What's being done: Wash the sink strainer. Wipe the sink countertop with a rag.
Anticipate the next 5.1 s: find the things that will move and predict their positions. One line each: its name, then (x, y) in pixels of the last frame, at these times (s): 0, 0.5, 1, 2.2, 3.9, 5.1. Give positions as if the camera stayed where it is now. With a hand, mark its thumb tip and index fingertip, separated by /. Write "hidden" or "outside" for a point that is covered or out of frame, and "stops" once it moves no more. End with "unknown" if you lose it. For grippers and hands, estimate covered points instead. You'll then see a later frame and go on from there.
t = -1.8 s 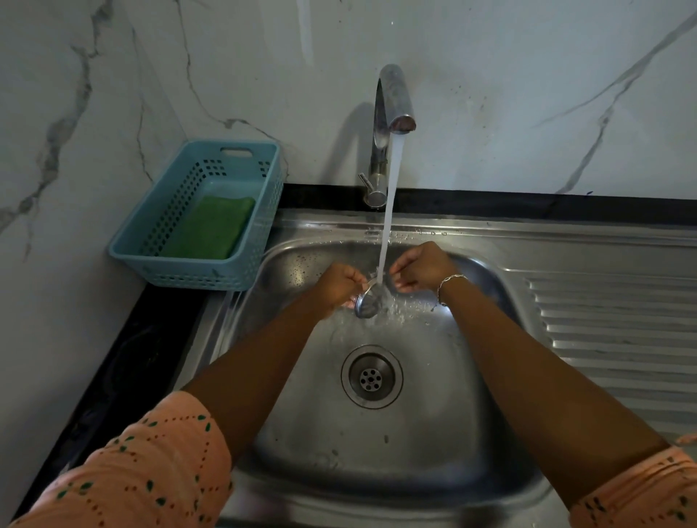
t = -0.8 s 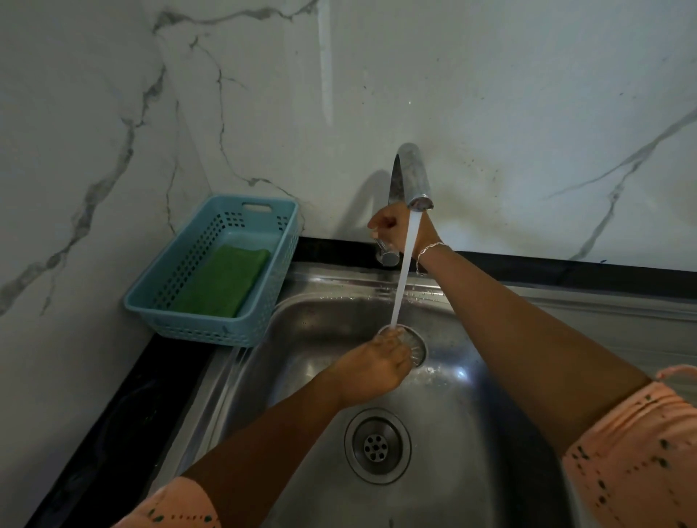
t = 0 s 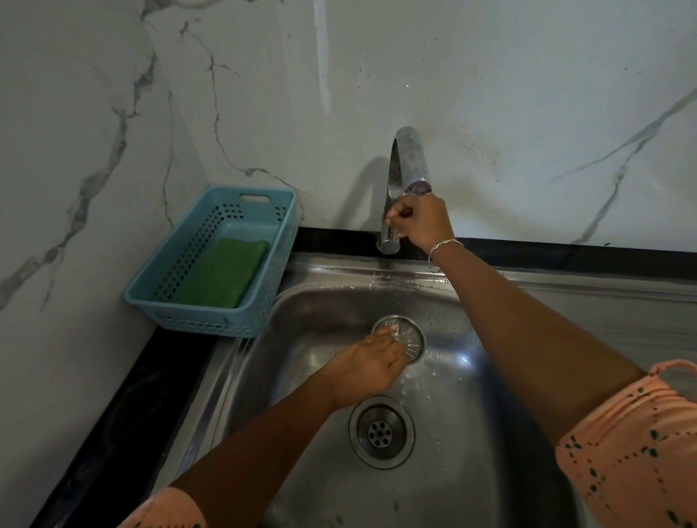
round metal sink strainer: (400, 339) (397, 375) (387, 421) (378, 431) stops
green rag: (222, 273) (222, 273) (222, 273) (222, 273) (218, 268) (246, 266)
left hand: (383, 388)/(401, 370) (384, 403)/(390, 401) (371, 471)/(379, 448) (379, 450)/(366, 392) (189, 281)/(186, 258) (201, 258)/(170, 231)
right hand: (394, 220)/(391, 216) (405, 405)/(385, 356) (409, 399)/(397, 397) (415, 399)/(405, 371) (233, 248)/(226, 241) (264, 202)/(252, 186)

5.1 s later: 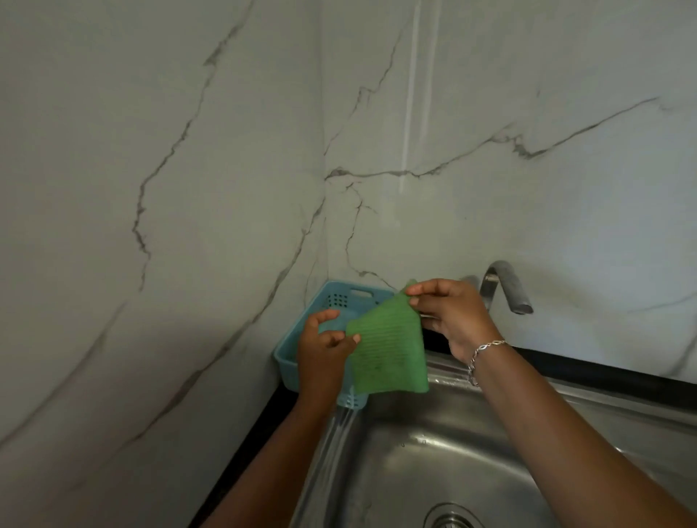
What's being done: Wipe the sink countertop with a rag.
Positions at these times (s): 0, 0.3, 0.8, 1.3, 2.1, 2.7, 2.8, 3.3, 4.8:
green rag: (389, 347) (432, 392) (487, 450) (483, 499) (564, 400) (499, 391) (485, 388) (413, 370) outside
light blue plastic basket: (329, 332) (329, 332) (329, 332) (329, 332) (335, 336) (334, 329) (333, 327) (334, 318) (337, 331)
left hand: (355, 336)/(341, 315) (422, 375)/(422, 358) (488, 416)/(495, 398) (473, 433)/(459, 398) (369, 387)/(354, 395) (365, 353)/(354, 359) (366, 343)/(355, 349) (374, 324)/(359, 326) (373, 341)/(355, 337)
right hand: (408, 304)/(407, 294) (457, 398)/(446, 351) (500, 462)/(494, 441) (503, 506)/(489, 477) (543, 397)/(556, 381) (474, 392)/(498, 369) (463, 389)/(488, 365) (389, 374)/(405, 347) outside

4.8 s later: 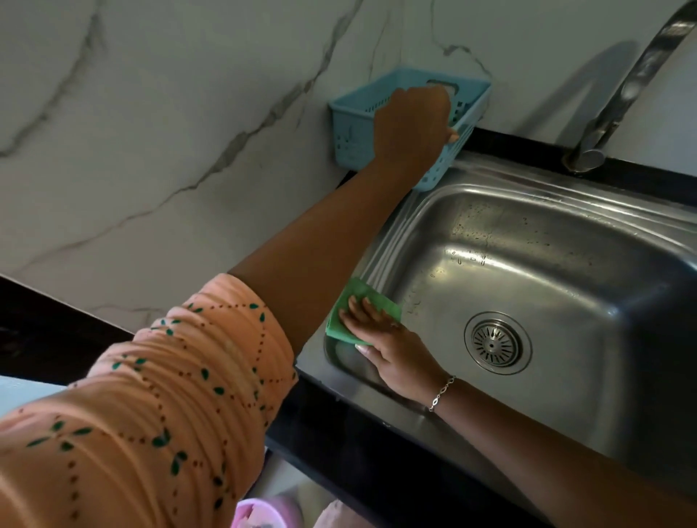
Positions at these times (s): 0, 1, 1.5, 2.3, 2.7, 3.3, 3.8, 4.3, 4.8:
green rag: (362, 314) (410, 392) (510, 455) outside outside outside outside outside outside
left hand: (457, 125)/(432, 122) (442, 316)/(427, 296) (457, 360)/(435, 350) (458, 364)/(429, 364) (456, 358)/(433, 363) outside/(692, 484) outside outside outside
right hand: (356, 339)/(337, 304) (417, 416)/(382, 382) (516, 500)/(482, 440) outside outside outside outside outside outside

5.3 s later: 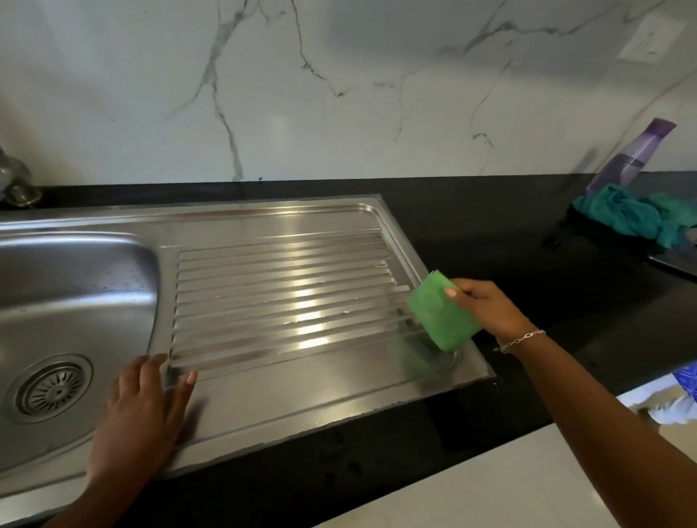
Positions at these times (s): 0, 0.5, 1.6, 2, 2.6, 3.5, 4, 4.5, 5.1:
green rag: (443, 311) (423, 338) (308, 333) (198, 355) (171, 342) (316, 295) (394, 284) (381, 274) (242, 294)
left hand: (186, 390)/(163, 367) (188, 394)/(166, 370) (123, 366)/(141, 353) (98, 369)/(122, 351) (115, 366)/(129, 351) (174, 373)/(168, 366) (193, 364)/(171, 360) (189, 363)/(175, 349) (178, 358)/(157, 345)
right hand: (446, 288)/(435, 286) (404, 349)/(408, 313) (259, 339)/(295, 305) (154, 388)/(166, 339) (135, 373)/(121, 346) (303, 301)/(300, 274) (378, 284)/(381, 261) (355, 269)/(368, 249) (209, 297)/(224, 267)

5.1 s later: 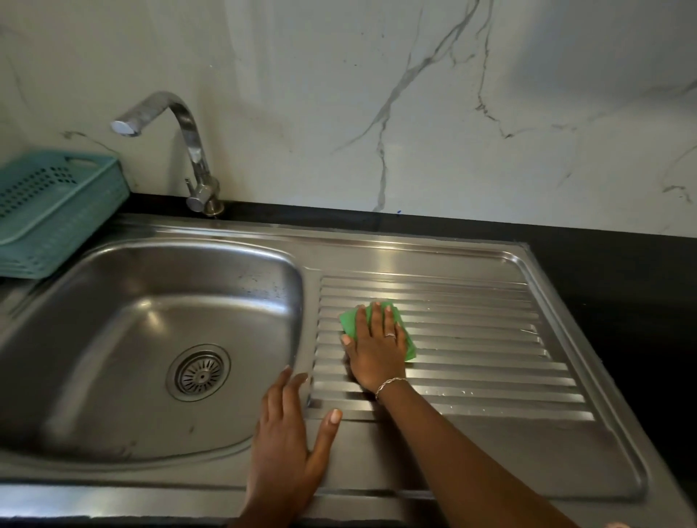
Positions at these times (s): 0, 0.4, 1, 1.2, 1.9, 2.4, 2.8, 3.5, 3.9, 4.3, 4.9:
green rag: (377, 332) (329, 330) (327, 303) (347, 300) (465, 305) (522, 311) (519, 302) (437, 295) (346, 290) (317, 280) (314, 264)
left hand: (340, 406)/(307, 375) (330, 411)/(305, 370) (329, 409)/(303, 368) (328, 409)/(303, 372) (359, 410)/(315, 380) (356, 377)/(323, 394) (366, 387)/(322, 390) (360, 379)/(325, 395) (344, 366)/(322, 402) (335, 361)/(323, 396) (314, 387)/(315, 395)
right hand: (347, 330)/(363, 301) (299, 341)/(307, 306) (304, 309)/(307, 282) (327, 305)/(329, 278) (452, 304)/(454, 281) (500, 305)/(505, 284) (497, 291)/(500, 275) (408, 287)/(417, 267) (317, 294)/(323, 268) (297, 290)/(291, 268) (295, 280)/(292, 251)

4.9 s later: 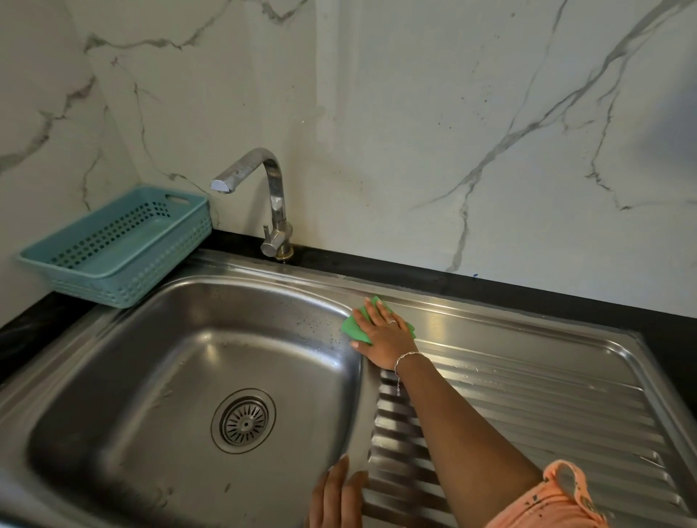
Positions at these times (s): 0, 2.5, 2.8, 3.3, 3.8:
green rag: (376, 324) (486, 339) hidden hidden hidden
left hand: (369, 488)/(367, 494) (380, 442)/(381, 461) unknown
right hand: (355, 340)/(355, 307) (459, 326)/(485, 310) unknown

